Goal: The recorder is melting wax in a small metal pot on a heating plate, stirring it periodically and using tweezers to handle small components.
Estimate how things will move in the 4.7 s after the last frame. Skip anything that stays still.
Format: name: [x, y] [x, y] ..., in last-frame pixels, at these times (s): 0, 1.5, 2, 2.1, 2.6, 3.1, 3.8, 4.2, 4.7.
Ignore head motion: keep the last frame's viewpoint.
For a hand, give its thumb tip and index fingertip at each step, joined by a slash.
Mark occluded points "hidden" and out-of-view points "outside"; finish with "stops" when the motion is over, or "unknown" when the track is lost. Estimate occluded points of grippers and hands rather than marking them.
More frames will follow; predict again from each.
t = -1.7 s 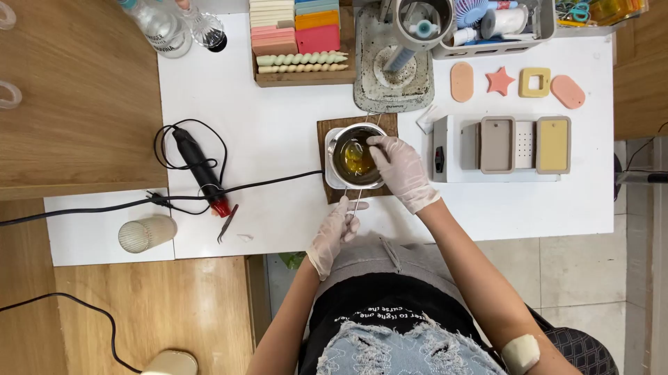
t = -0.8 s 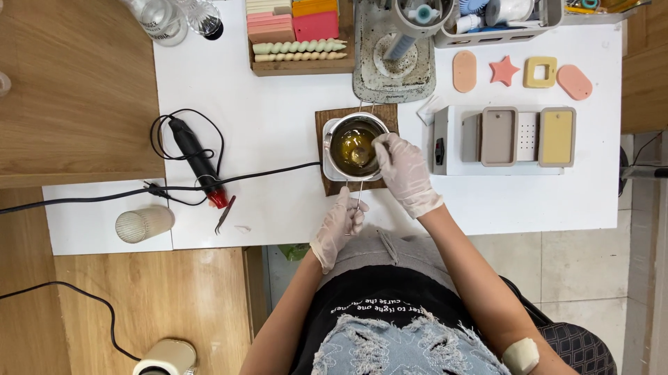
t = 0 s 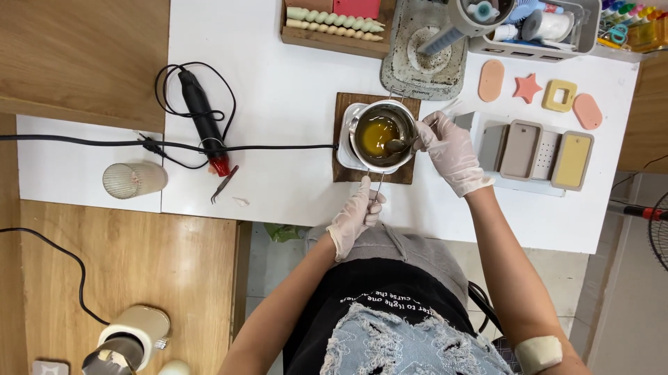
metal stirring spoon: [409, 141] [402, 115] [392, 113] [390, 113] [401, 120] [397, 120] [390, 121] [388, 123] [379, 130]
right hand: [418, 127]/[422, 132] [406, 91]/[420, 87] [388, 100]/[399, 96] [385, 104]/[395, 98] [408, 111]/[412, 111] [406, 113]/[408, 111] [395, 135]/[394, 127] [394, 135]/[393, 128] [380, 143]/[380, 129]

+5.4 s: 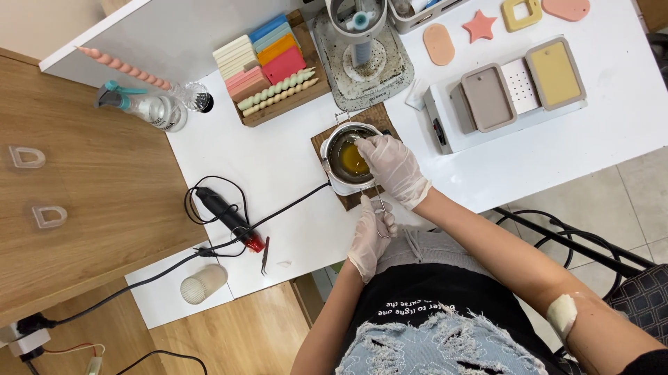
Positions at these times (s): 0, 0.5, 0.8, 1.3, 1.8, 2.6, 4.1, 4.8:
small steel melting pot with wire handle: [355, 155] [359, 153] [360, 152] [360, 153] [357, 154] [345, 153] [366, 170] [366, 170]
metal stirring spoon: [356, 140] [352, 141] [350, 148] [345, 150] [372, 158] [383, 135] [397, 126] [397, 126]
left hand: [364, 197]/[388, 210] [363, 193]/[387, 205] [361, 194]/[385, 208] [359, 195]/[384, 210] [359, 194]/[383, 209] [349, 195]/[375, 203] [353, 282]/[366, 270] outside
right hand: [364, 153]/[358, 140] [358, 157]/[351, 143] [367, 164]/[350, 151] [367, 167]/[347, 157] [376, 158]/[373, 153] [387, 139]/[389, 129] [375, 131]/[368, 129] [371, 105]/[366, 102]

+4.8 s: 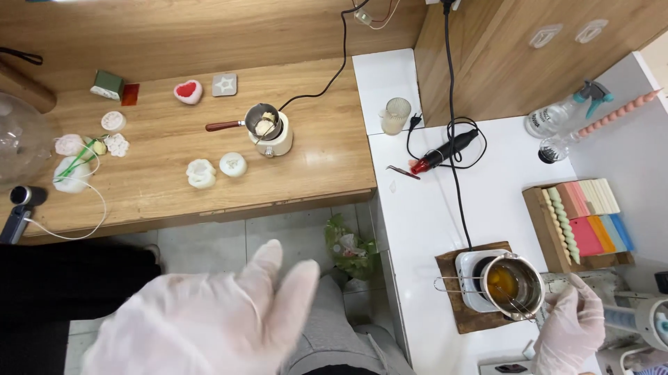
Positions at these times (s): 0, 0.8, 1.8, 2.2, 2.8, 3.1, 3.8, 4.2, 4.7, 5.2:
metal stirring spoon: [521, 308] [535, 296] [528, 294] stops
left hand: [285, 296]/[257, 255] [456, 279]/[442, 240] [372, 214]/[360, 188] [442, 156]/[426, 121] [497, 176]/[490, 147] [511, 195]/[504, 161] [523, 175]/[616, 192] [507, 179]/[600, 185] [477, 154]/[561, 153] [512, 199]/[614, 230]
right hand: [571, 287]/[571, 282] [550, 290]/[551, 278] [389, 260]/[396, 248] [355, 247]/[395, 228] [426, 239]/[436, 244] [418, 258]/[429, 263] [435, 298]/[456, 271] [447, 284]/[435, 281] [429, 277]/[418, 281] unknown

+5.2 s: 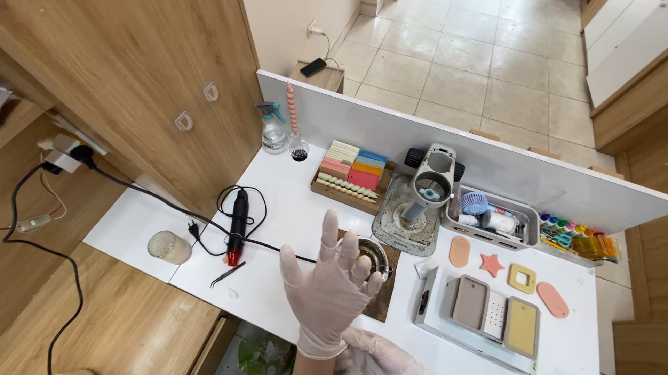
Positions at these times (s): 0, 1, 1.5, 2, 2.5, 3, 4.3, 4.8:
left hand: [283, 247]/[332, 212] [259, 235]/[295, 202] [262, 218]/[297, 192] [292, 213]/[330, 194] [309, 283]/[300, 276] [343, 302]/[348, 318] [339, 301]/[354, 326] [340, 298]/[356, 322]

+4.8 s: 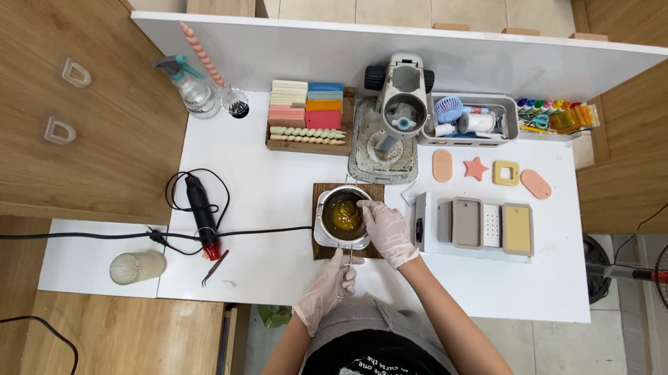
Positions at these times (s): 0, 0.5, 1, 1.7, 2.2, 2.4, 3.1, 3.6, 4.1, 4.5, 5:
small steel melting pot with wire handle: [345, 215] [344, 213] [342, 210] [344, 209] [353, 208] [360, 208] [391, 217] [361, 214] [335, 215] stops
metal stirring spoon: [355, 208] [353, 204] [350, 199] [352, 200] [360, 200] [358, 204] [370, 209] [356, 214] [334, 218] [337, 223] [342, 226]
left hand: [338, 248]/[361, 263] [337, 247]/[353, 268] [337, 245]/[352, 266] [336, 245]/[350, 268] [333, 245]/[347, 267] [332, 245]/[347, 267] [330, 251]/[346, 271] [342, 247]/[360, 266] [353, 250]/[370, 266] stops
right hand: [366, 207]/[364, 205] [365, 201]/[363, 201] [364, 194]/[362, 196] [359, 197]/[360, 199] [356, 198]/[362, 200] [352, 202]/[354, 203] [354, 207]/[357, 209] [347, 214]/[356, 213] [352, 226]/[354, 219] [375, 214]/[377, 217] [388, 198]/[385, 211]

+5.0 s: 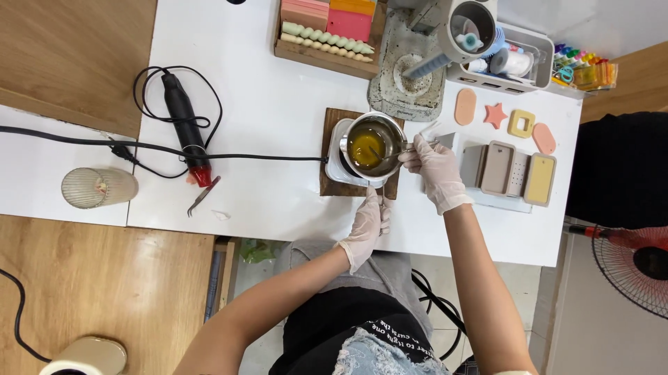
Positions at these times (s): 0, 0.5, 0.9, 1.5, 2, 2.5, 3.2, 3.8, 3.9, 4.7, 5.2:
metal stirring spoon: [388, 158] [395, 160] [400, 144] [396, 142] [399, 138] [398, 136] [392, 132] [404, 155] [403, 156] [397, 132] [404, 157]
left hand: [370, 186]/[384, 204] [366, 183]/[382, 204] [368, 183]/[383, 206] [364, 182]/[379, 206] [361, 184]/[373, 208] [351, 181]/[361, 202] [344, 177]/[351, 201] stops
right hand: [419, 134]/[410, 148] [424, 141]/[414, 154] [421, 126]/[419, 136] [410, 121]/[411, 128] [410, 115]/[413, 123] [407, 113]/[412, 119] [399, 109]/[403, 112] [416, 127]/[415, 133] [417, 128]/[416, 136] [405, 107]/[409, 112] [415, 126]/[415, 134]

